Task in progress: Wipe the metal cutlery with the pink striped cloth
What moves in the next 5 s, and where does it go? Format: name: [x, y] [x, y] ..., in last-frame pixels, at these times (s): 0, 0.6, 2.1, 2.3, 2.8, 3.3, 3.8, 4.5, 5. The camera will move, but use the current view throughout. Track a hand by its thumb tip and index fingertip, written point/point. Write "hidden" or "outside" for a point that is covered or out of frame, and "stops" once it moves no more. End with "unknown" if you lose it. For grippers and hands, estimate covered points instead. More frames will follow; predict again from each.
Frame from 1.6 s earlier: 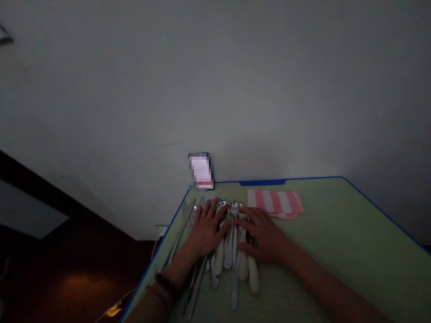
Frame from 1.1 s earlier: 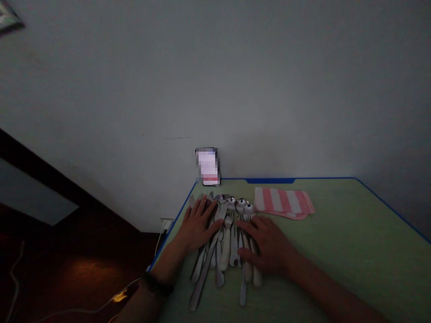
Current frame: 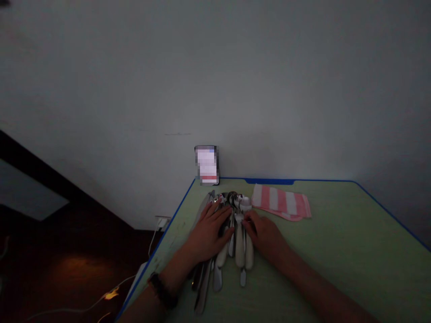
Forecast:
pink and white striped cloth: [281, 202] [281, 202] [284, 200] [290, 201] [316, 209] [317, 209] [304, 207] [301, 203] [297, 201]
white-handled fork: [249, 242] [244, 241] [243, 244] [244, 245] [257, 223] hidden hidden [245, 230] [256, 221]
pile of metal cutlery: [220, 239] [218, 240] [217, 242] [213, 241] [213, 235] hidden hidden [212, 235] [212, 235]
left hand: [232, 230]/[235, 211] [238, 240]/[241, 211] [241, 239]/[244, 230] [252, 245]/[243, 238] [258, 239]/[252, 243] unknown
right hand: [245, 223]/[245, 223] [246, 223]/[244, 213] [269, 211]/[270, 196] [275, 213]/[277, 198] [304, 219]/[298, 209] [302, 219]/[297, 210] [300, 220]/[290, 211] [291, 223]/[289, 213] [311, 208]/[303, 207]

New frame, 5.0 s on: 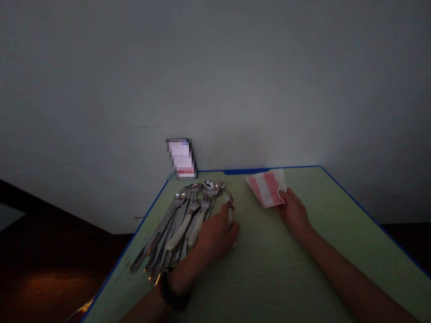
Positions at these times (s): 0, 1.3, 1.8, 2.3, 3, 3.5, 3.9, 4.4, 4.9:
pink and white striped cloth: [267, 188] hidden hidden [260, 206] [264, 203] [256, 210] [261, 202] [279, 189] [263, 205]
white-handled fork: [230, 210] [246, 222] [249, 224] [251, 229] [255, 230] [252, 238] [253, 230] [243, 210] [248, 215]
left hand: [235, 220]/[233, 210] [247, 226]/[249, 237] [250, 229]/[251, 238] [254, 236]/[256, 235] [257, 242]/[255, 245] [258, 245]/[254, 249] [257, 241]/[255, 243] [243, 223]/[241, 240] [249, 228]/[249, 239]

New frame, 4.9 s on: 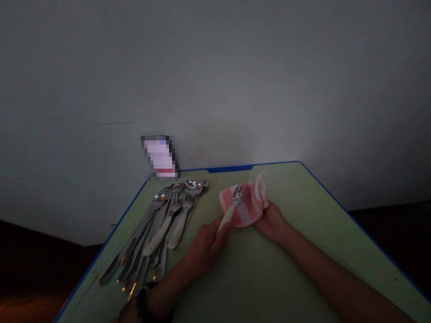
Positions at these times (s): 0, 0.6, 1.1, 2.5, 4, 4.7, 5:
pink and white striped cloth: [245, 202] [244, 200] [235, 205] [241, 200] [251, 212] [244, 247] [252, 239]
white-handled fork: [230, 213] [239, 219] [241, 227] [238, 219] [250, 193] [238, 217] [232, 228]
left hand: [231, 225]/[232, 236] [234, 234]/[237, 238] [241, 248]/[235, 250] [237, 237]/[235, 242] [221, 223]/[221, 239] [231, 232]/[228, 239] [230, 225]/[228, 237]
right hand: [253, 195]/[246, 192] [250, 196]/[244, 199] [244, 202]/[238, 209] [251, 192]/[241, 196] [249, 205]/[245, 201] [240, 233]/[243, 236] [247, 232]/[253, 233]

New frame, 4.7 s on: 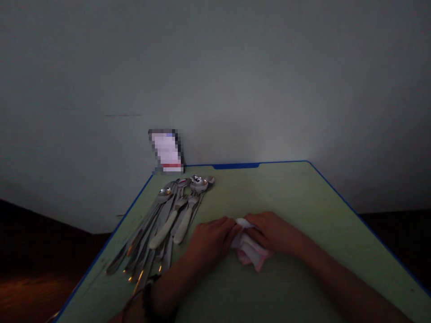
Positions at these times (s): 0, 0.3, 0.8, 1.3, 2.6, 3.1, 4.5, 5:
pink and white striped cloth: [251, 246] [259, 238] [270, 246] [272, 249] [279, 252] [266, 263] [247, 217] [248, 216]
white-handled fork: [245, 215] [239, 225] [246, 224] [247, 229] [248, 223] [243, 231] [233, 193] [235, 194]
left hand: [238, 229]/[234, 236] [236, 223]/[234, 234] [235, 221]/[234, 234] [239, 225]/[237, 239] [229, 212]/[226, 229] [236, 220]/[233, 238] [227, 191]/[230, 193] [234, 193]/[235, 197]
right hand: [246, 232]/[248, 234] [254, 230]/[259, 232] [264, 233]/[263, 230] [253, 236]/[259, 236] [263, 236]/[268, 241] [249, 243]/[259, 248] [242, 196]/[247, 207] [242, 197]/[245, 208]

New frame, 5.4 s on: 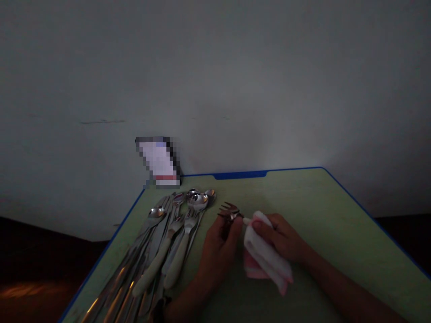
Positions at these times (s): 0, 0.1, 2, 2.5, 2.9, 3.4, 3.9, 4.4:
pink and white striped cloth: [266, 254] [269, 255] [278, 214] [270, 215] [263, 216] [254, 217] stops
white-handled fork: [245, 221] [247, 221] [229, 223] [245, 226] [250, 227] [248, 232] stops
left hand: [240, 220]/[241, 222] [243, 223]/[245, 223] [221, 214]/[231, 218] [250, 233]/[251, 225] [255, 232]/[256, 245] [252, 237]/[257, 245] [254, 235]/[258, 241] [256, 236]/[259, 240]
right hand: [253, 227]/[261, 242] [256, 224]/[264, 242] [284, 196]/[260, 199] unknown

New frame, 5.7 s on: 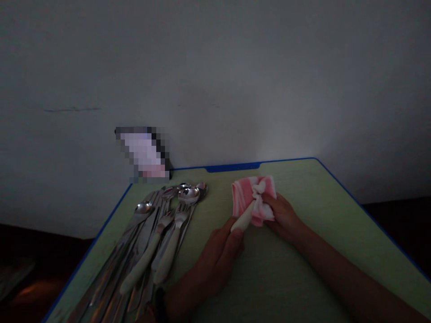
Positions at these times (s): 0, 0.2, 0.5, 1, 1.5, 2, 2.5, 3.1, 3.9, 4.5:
pink and white striped cloth: [255, 198] [254, 198] [254, 198] [250, 206] [250, 208] [248, 210] [249, 207] [256, 199] [251, 202] [258, 200]
white-handled fork: [246, 215] [246, 214] [249, 221] [238, 228] [233, 237] [232, 234] [234, 232] [240, 221] [252, 229] [244, 218]
left hand: [241, 229]/[247, 242] [242, 229]/[242, 247] [249, 238]/[245, 246] [243, 233]/[247, 228] [246, 239]/[251, 240] [238, 233]/[243, 241] [241, 236]/[245, 243] [236, 232]/[243, 238] [258, 248]/[260, 252] [254, 237]/[256, 245]
right hand: [259, 194]/[257, 196] [259, 194]/[256, 194] [260, 193]/[258, 194] [253, 206]/[252, 198] [254, 198]/[259, 211] [250, 212]/[247, 206] [253, 199]/[255, 210] [267, 192]/[262, 198] [265, 186]/[254, 193] [283, 181]/[258, 186]

